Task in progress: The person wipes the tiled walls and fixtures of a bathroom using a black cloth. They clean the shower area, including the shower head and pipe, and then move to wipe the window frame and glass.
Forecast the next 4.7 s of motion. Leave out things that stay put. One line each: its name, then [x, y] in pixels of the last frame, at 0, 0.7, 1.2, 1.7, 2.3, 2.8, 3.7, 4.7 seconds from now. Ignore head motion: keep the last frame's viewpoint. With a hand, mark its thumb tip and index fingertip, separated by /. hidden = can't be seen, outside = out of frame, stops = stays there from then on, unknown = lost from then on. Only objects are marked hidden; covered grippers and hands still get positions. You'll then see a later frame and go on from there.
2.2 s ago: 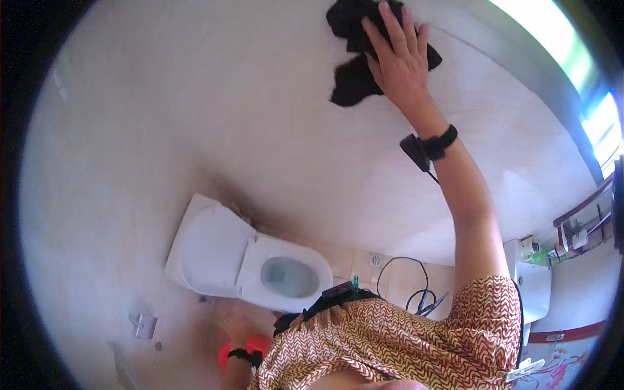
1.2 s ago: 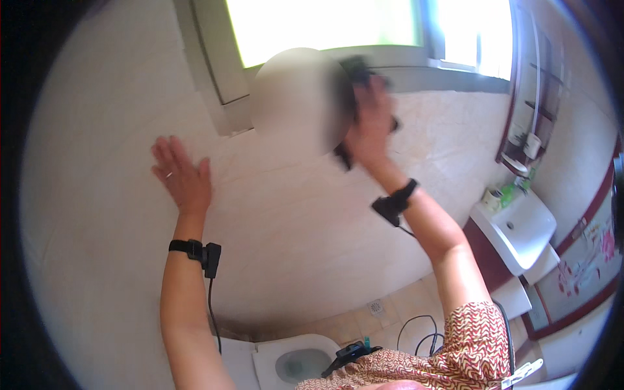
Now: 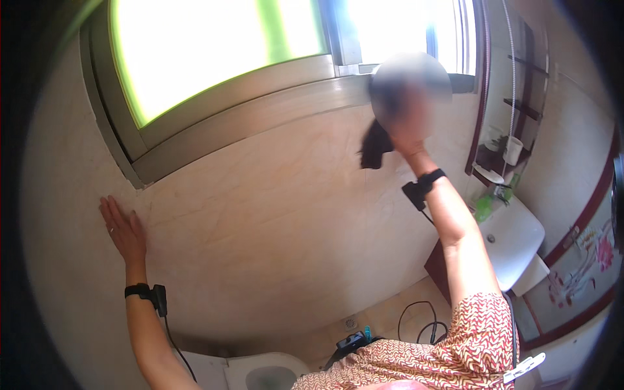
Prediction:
black cloth: [388, 117] [457, 97] [390, 31] outside [336, 43] hidden [145, 107] outside
left hand: [130, 210]/[110, 196] [107, 198]/[83, 193] [105, 177]/[75, 171] [112, 183]/[81, 177] [113, 186]/[81, 179] [123, 183]/[88, 174] [120, 187]/[87, 175] [164, 192]/[135, 158]
right hand: [384, 111]/[397, 83] [454, 90]/[461, 82] [389, 3]/outside outside [346, 45]/[329, 14] unknown

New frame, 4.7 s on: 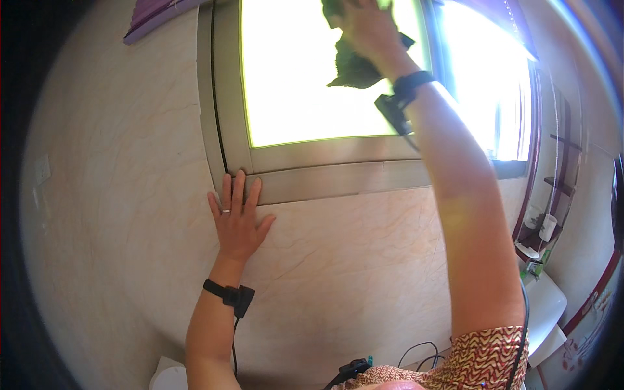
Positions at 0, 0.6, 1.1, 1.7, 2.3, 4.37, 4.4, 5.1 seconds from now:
black cloth: [361, 51] [300, 103] [339, 147] [436, 161] [507, 164] [521, 154] [519, 153] [530, 155]
sliding window screen panel: [474, 86] [474, 86] [474, 86] [474, 86] [474, 86] [488, 72] [486, 71] [492, 74]
left hand: [269, 215]/[257, 181] [266, 214]/[255, 180] [251, 213]/[246, 181] [304, 180]/[310, 137] [443, 153]/[441, 108] [465, 184]/[475, 134] [464, 184]/[474, 135] unknown
right hand: [338, 24]/outside [285, 117]/[271, 91] [314, 172]/[303, 151] [421, 182]/[417, 160] [501, 135]/[497, 131] [508, 120]/[496, 107] [507, 122]/[494, 109] [506, 122]/[500, 117]

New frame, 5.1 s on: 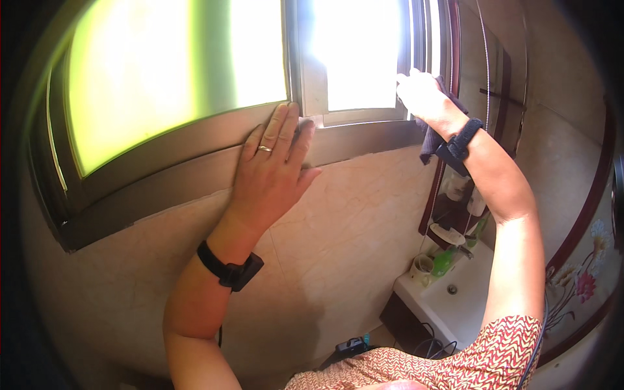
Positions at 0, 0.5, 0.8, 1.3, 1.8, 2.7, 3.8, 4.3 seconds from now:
black cloth: [436, 122] [414, 54] [419, 67] [407, 116] [397, 129] [378, 126] [406, 108] [332, 131]
sliding window screen panel: [363, 51] [351, 62] stops
right hand: [403, 93]/[398, 89] [405, 23]/[402, 15] [412, 40]/[412, 32] [405, 108]/[409, 107] [372, 112]/[373, 106] [364, 115]/[361, 112] [408, 83]/[405, 67] [328, 147]/[338, 124]

